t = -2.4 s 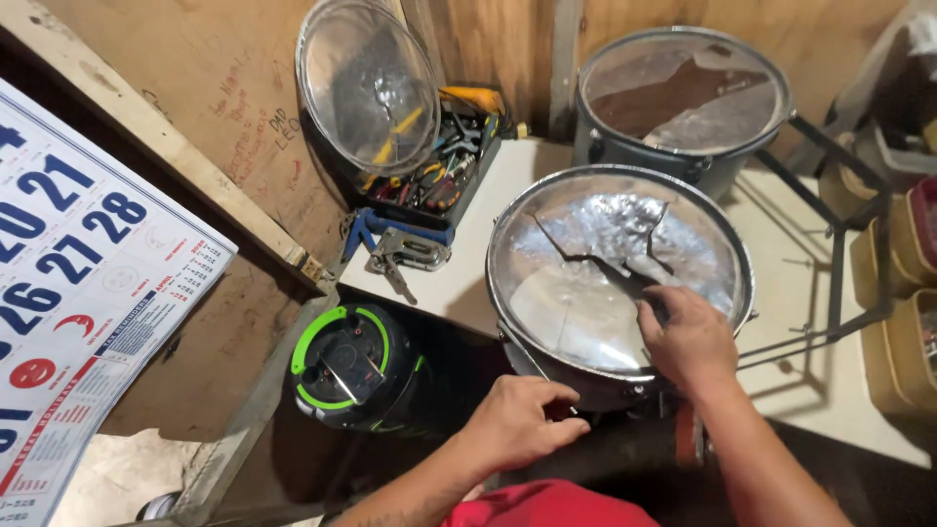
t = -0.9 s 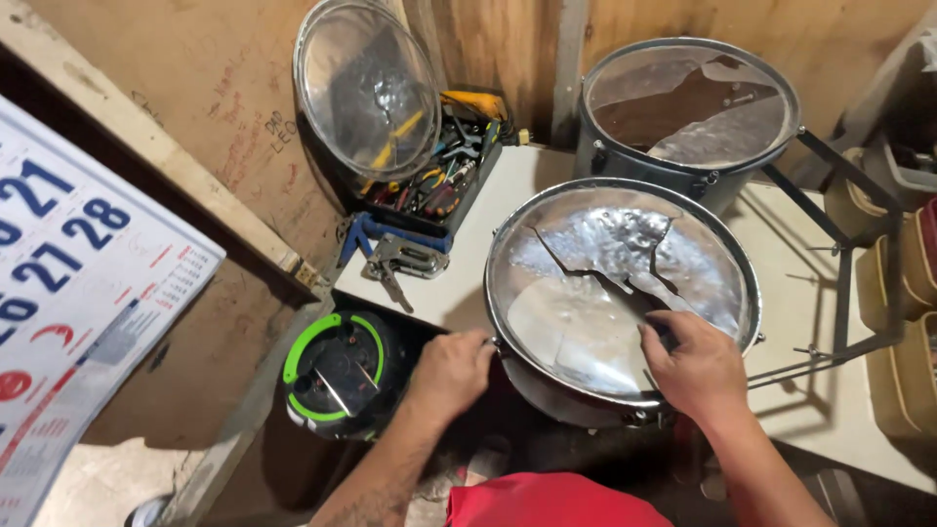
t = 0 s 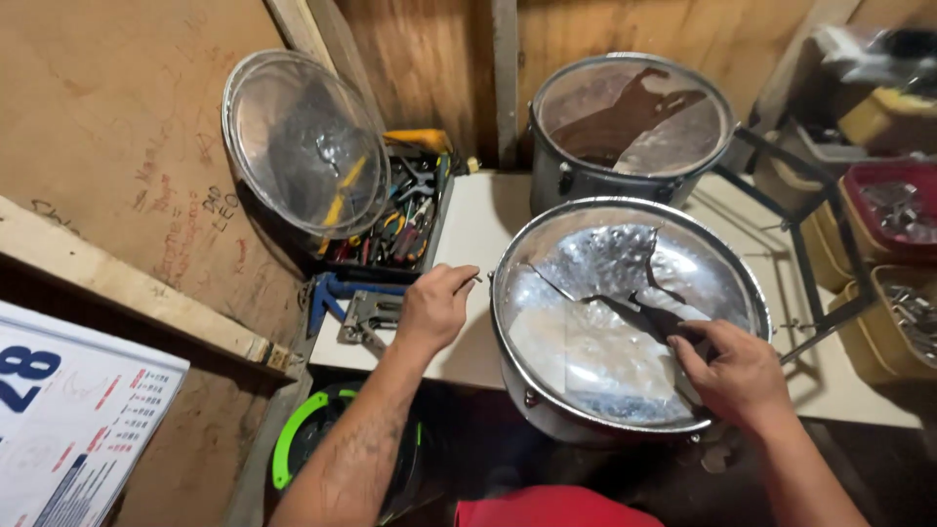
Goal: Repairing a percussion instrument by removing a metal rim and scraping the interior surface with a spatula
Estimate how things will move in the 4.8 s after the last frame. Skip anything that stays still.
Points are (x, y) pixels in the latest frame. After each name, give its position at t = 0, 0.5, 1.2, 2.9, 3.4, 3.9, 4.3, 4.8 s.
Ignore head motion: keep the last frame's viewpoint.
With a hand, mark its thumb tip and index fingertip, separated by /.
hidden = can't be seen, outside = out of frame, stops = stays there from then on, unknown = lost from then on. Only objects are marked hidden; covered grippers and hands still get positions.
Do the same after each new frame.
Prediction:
large metal drum with cracked silvery head: (630, 318) (626, 316) (624, 314) (618, 300) (628, 303) (632, 289) (618, 300) (620, 314)
L-shaped metal hex key: (474, 278) (483, 269) hidden hidden hidden hidden (475, 250) (486, 251)

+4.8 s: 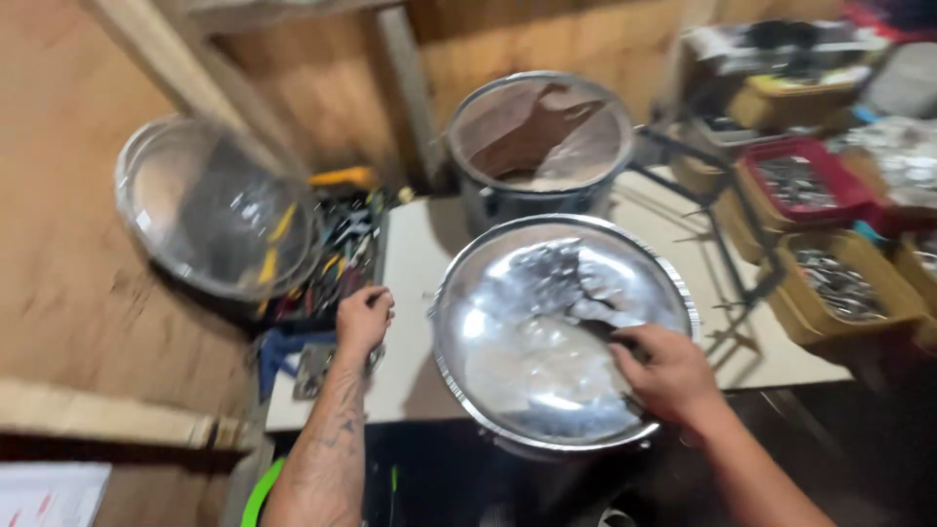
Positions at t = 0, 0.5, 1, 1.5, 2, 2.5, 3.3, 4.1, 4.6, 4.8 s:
large metal drum with cracked silvery head: (565, 335) (568, 333) (584, 329) (571, 328) stops
L-shaped metal hex key: (432, 286) (443, 284) (447, 287) (416, 285) (392, 308) (406, 306) (396, 351) (391, 289) (416, 337) (427, 305)
left hand: (392, 297)/(390, 293) (392, 371)/(394, 363) (454, 298)/(456, 288) (431, 299)/(430, 299) (410, 313)/(414, 304) (415, 311)/(419, 303) (402, 400)/(407, 386) (362, 262)/(367, 278) (467, 384)/(442, 395) (519, 300)/(508, 295)
right hand: (614, 350)/(613, 336) (622, 345)/(623, 332) (649, 352)/(659, 333) (638, 343)/(642, 331) (632, 334)/(636, 325) stops

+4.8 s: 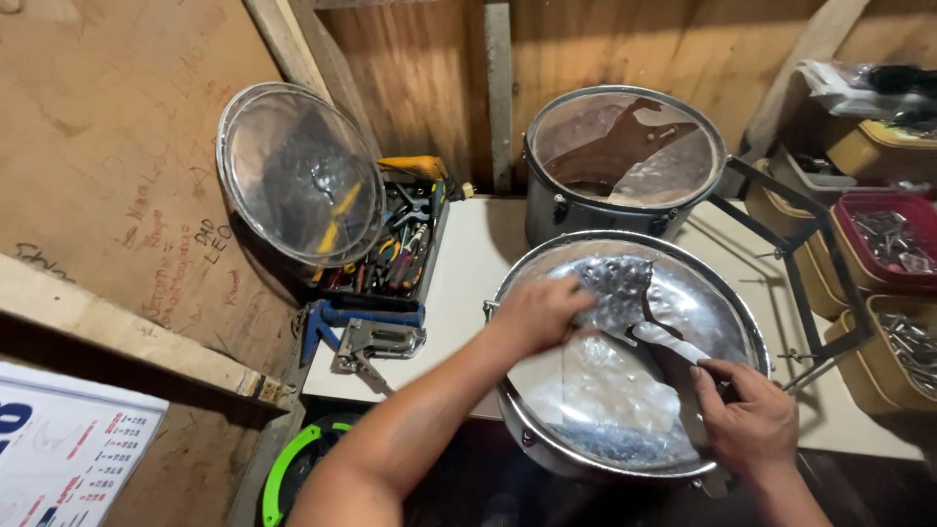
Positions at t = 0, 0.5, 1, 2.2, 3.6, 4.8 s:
large metal drum with cracked silvery head: (628, 357) (627, 358) (628, 356) (626, 356) (570, 353) (615, 351)
L-shaped metal hex key: (498, 306) (445, 301) (507, 311) hidden (504, 311) (486, 252)
left hand: (586, 317)/(575, 310) (410, 279)/(403, 294) (579, 328)/(571, 333) (565, 310)/(562, 310) (502, 374)/(504, 369) (497, 315)/(498, 306)
right hand: (698, 370)/(701, 363) (698, 371)/(700, 363) (697, 370)/(700, 362) (697, 370)/(699, 362) (518, 329)/(525, 324) (507, 261)/(511, 254)

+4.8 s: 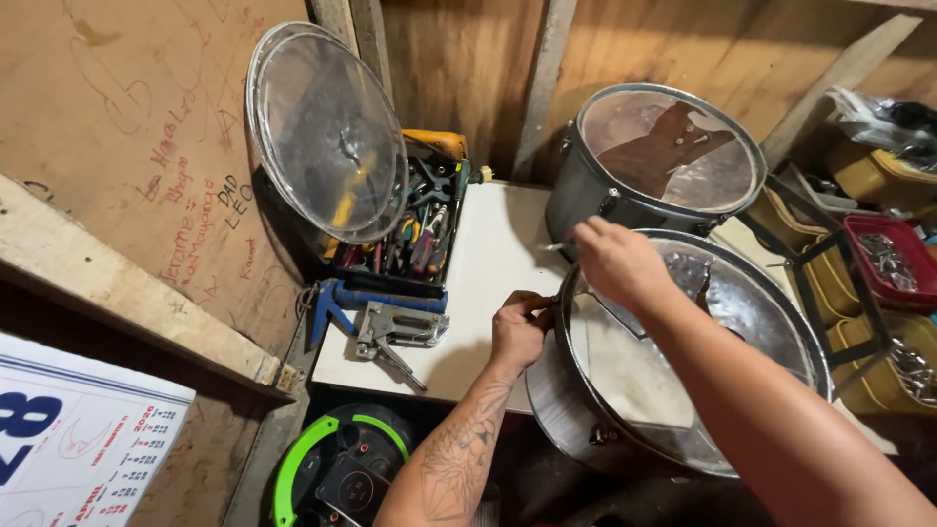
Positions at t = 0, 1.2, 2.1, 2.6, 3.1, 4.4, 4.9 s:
L-shaped metal hex key: (558, 246) (822, 360) (819, 356) (819, 353) stops
right hand: (581, 257)/(588, 250) (798, 375)/(812, 374) (793, 371)/(808, 372) stops

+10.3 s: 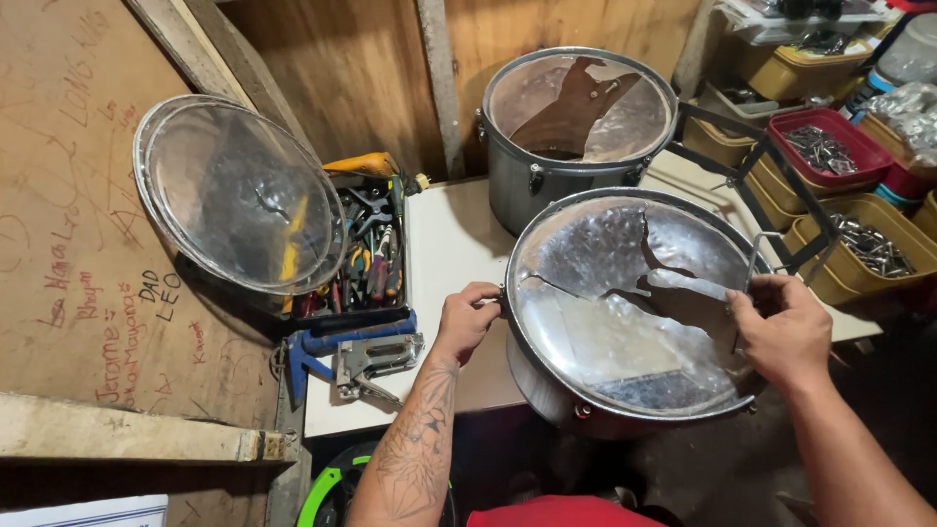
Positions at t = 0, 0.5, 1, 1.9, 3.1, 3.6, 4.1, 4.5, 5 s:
large metal drum with cracked silvery head: (637, 310) (637, 310) (639, 310) (638, 313) (642, 313) (637, 310) (654, 299) (646, 289) (646, 286)
L-shaped metal hex key: (750, 271) (749, 271) (750, 271) (748, 272) (754, 265) (757, 259) (570, 308) (533, 188) (485, 187)
left hand: (500, 307)/(506, 293) (500, 307)/(503, 293) (502, 306)/(500, 296) (505, 306)/(503, 295) (506, 288)/(496, 288) (501, 292)/(506, 275) (577, 244)/(575, 239) (536, 191)/(542, 188) (547, 207)/(556, 203)
right hand: (734, 291)/(751, 285) (732, 291)/(749, 285) (733, 291)/(751, 286) (734, 291)/(752, 285) (736, 290)/(752, 285) (736, 288)/(748, 279) (565, 289)/(566, 266) (707, 301)/(710, 285) (723, 301)/(735, 284)

